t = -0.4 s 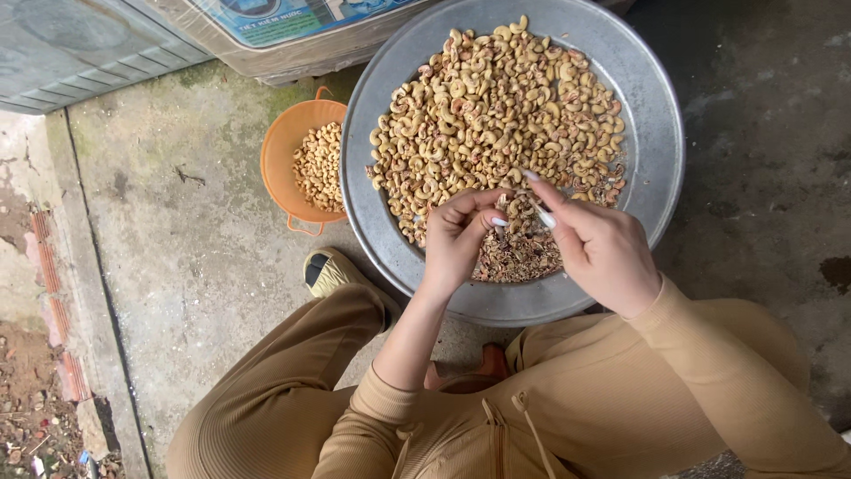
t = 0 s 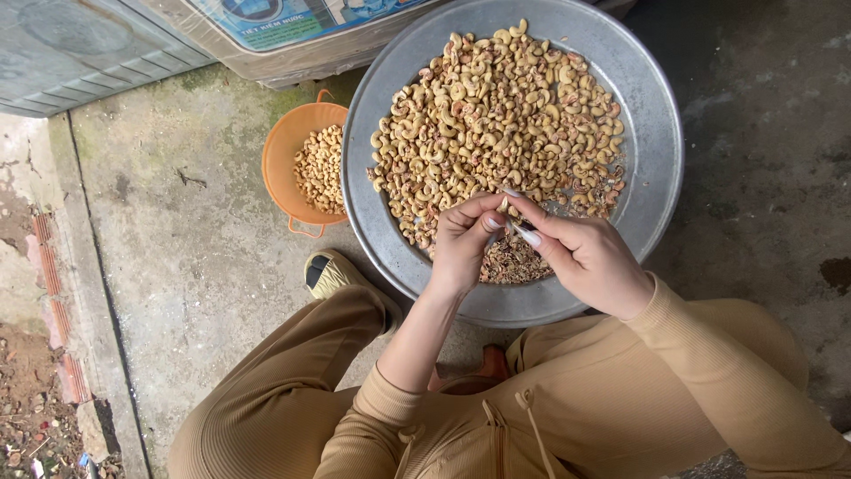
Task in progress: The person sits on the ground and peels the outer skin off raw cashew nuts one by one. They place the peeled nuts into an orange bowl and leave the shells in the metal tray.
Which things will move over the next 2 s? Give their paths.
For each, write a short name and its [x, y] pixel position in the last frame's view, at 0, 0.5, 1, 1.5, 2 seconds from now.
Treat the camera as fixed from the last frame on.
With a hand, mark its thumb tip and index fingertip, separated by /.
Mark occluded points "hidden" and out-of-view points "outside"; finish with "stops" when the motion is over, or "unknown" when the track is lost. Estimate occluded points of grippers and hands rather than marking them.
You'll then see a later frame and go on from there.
left hand: [500, 211]/[510, 193] [502, 212]/[515, 196] [503, 211]/[521, 208] [500, 215]/[521, 220] [508, 215]/[526, 218]

